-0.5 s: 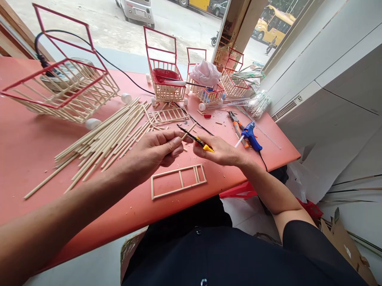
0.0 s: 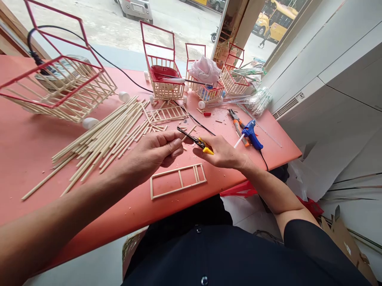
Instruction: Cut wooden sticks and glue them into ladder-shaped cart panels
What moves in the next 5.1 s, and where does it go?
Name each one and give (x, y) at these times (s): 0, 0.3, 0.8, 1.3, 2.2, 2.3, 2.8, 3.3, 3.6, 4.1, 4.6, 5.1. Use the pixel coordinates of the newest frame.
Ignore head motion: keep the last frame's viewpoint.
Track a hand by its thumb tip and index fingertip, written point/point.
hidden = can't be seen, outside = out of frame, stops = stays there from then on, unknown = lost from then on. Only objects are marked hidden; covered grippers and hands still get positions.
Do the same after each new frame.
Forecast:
yellow-handled wire stripper: (200, 144) (199, 144) (200, 143) (202, 144) (198, 144) (198, 144) (194, 144) (193, 142) (195, 142) (195, 139) (206, 122) (205, 126)
short wooden stick: (184, 138) (184, 139) (185, 139) (186, 137) (183, 138) (183, 138) (180, 137) (179, 135) (181, 135) (179, 133) (180, 154) (167, 181)
left hand: (194, 142)/(186, 149) (194, 140)/(187, 147) (195, 141)/(190, 148) (197, 144)/(187, 148) (191, 144)/(186, 144) (191, 144)/(187, 143) (187, 139)/(184, 145) (181, 138)/(181, 144) (182, 139)/(183, 145) (186, 136)/(179, 145) (195, 151)/(185, 153) (177, 171)/(168, 172)
right hand: (189, 151)/(196, 153) (188, 150)/(194, 151) (188, 150)/(198, 150) (188, 154)/(195, 155) (182, 149)/(197, 156) (181, 149)/(198, 155) (178, 147)/(196, 151) (177, 147)/(190, 152) (181, 147)/(190, 155) (186, 143)/(193, 157) (199, 106)/(197, 132) (194, 118)/(194, 138)

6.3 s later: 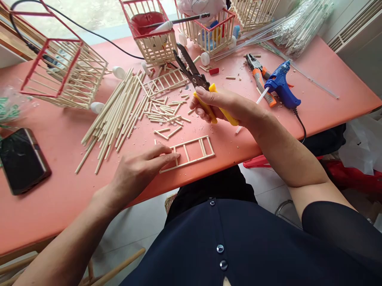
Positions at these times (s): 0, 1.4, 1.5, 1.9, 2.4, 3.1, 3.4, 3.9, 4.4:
yellow-handled wire stripper: (204, 88) (206, 83) (209, 79) (215, 75) (214, 77) (213, 77) (213, 77) (211, 78) (211, 82)
short wooden stick: (176, 156) (187, 152) (187, 152) (187, 152) (187, 152) (187, 152) (183, 153) (178, 156) (181, 156)
left hand: (169, 156)/(179, 161) (164, 153)/(186, 156) (168, 148)/(186, 151) (190, 143)/(195, 148) (165, 120)/(174, 117) (175, 137)/(181, 137) (178, 148)/(191, 153) (169, 156)/(173, 164) (131, 122)/(132, 124)
right hand: (185, 76)/(192, 110) (185, 70)/(194, 105) (188, 66)/(196, 101) (192, 60)/(201, 96) (189, 65)/(200, 98) (193, 63)/(200, 99) (191, 67)/(201, 98) (192, 65)/(200, 99) (193, 70)/(200, 101)

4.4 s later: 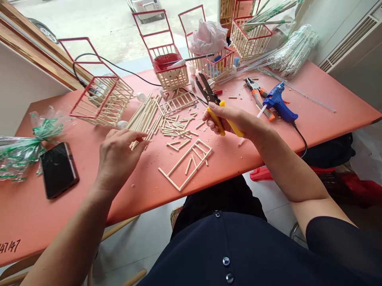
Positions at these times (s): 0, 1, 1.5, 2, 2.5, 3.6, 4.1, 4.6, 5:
yellow-handled wire stripper: (215, 103) (211, 110) (210, 113) (208, 118) (207, 121) (227, 96) (225, 99) (220, 102) (220, 102)
short wooden stick: (189, 166) (189, 166) (189, 166) (189, 166) (189, 166) (188, 163) (182, 150) (192, 141) (194, 143)
long wooden stick: hidden hidden (144, 138) (161, 115) (177, 116) (202, 123) (201, 130) stops
left hand: (147, 137)/(148, 138) (144, 135)/(145, 138) (142, 138)/(142, 141) (159, 122)/(159, 115) (168, 119)/(170, 122) (186, 166)/(179, 173) (186, 155)/(178, 159) (199, 138)/(191, 142) (204, 138)/(196, 145)
right hand: (201, 96)/(206, 119) (194, 113)/(207, 126) (194, 121)/(209, 124) (210, 125)/(211, 111) (207, 128)/(209, 115) (199, 100)/(212, 106) (200, 107)/(211, 111) (201, 115)/(208, 115) (201, 114)/(208, 115)

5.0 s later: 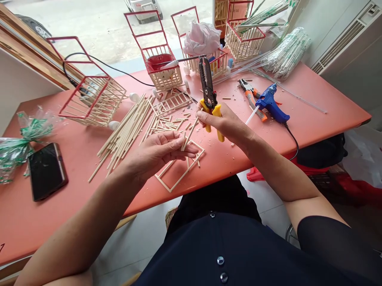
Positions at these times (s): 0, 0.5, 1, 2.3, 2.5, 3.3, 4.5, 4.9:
yellow-handled wire stripper: (211, 102) (209, 103) (210, 103) (191, 129) (190, 130) stops
short wooden stick: (183, 143) (185, 144) (186, 145) (159, 128) (161, 128) hidden hidden hidden
long wooden stick: (191, 133) (191, 135) (191, 134) (166, 109) (168, 110) (169, 114) (168, 114) (166, 113)
left hand: (193, 139)/(187, 145) (195, 140)/(190, 144) (196, 140)/(194, 142) (170, 127)/(172, 131) (170, 129)/(173, 131) (172, 132)/(176, 136) (172, 134)/(173, 135) (173, 131)/(173, 135)
right hand: (192, 115)/(199, 115) (188, 115)/(198, 115) (186, 114)/(199, 114) (178, 142)/(189, 140) (177, 143)/(189, 141) (177, 143)/(192, 140) (172, 145)/(197, 146) (179, 138)/(191, 136)

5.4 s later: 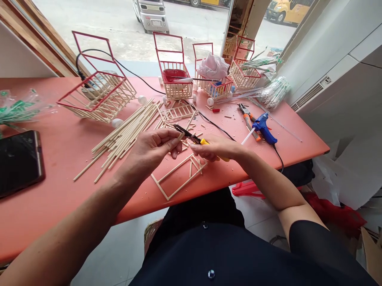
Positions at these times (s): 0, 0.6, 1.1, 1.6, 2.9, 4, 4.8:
yellow-handled wire stripper: (198, 141) (196, 141) (198, 141) (197, 140) (199, 141) (196, 142) (225, 116)
long wooden stick: (188, 126) (189, 124) (191, 125) (190, 123) (189, 122) (199, 131) hidden
left hand: (191, 141)/(184, 142) (186, 140)/(184, 136) (190, 140)/(184, 143) (189, 138)/(182, 144) (188, 137)/(188, 142) (189, 135)/(188, 141) (186, 119)/(183, 121)
right hand: (181, 149)/(199, 154) (179, 147)/(201, 149) (186, 148)/(197, 147) (184, 148)/(196, 146) (185, 151)/(195, 148) (181, 148)/(200, 148) (214, 105)/(214, 124)

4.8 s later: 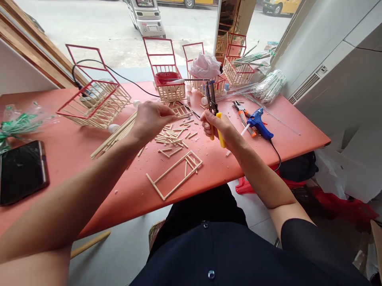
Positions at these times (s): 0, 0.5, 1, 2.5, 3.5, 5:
yellow-handled wire stripper: (214, 114) (213, 116) (212, 118) (211, 117) (205, 125) (193, 137)
left hand: (179, 119)/(176, 122) (184, 122)/(184, 122) (185, 125)/(185, 125) (202, 143)/(196, 135) (206, 143)/(193, 134) (178, 135)/(176, 139)
right hand: (200, 103)/(205, 122) (199, 111)/(205, 127) (197, 113)/(205, 128) (195, 117)/(204, 122) (191, 134)/(197, 129) (178, 148)/(187, 148)

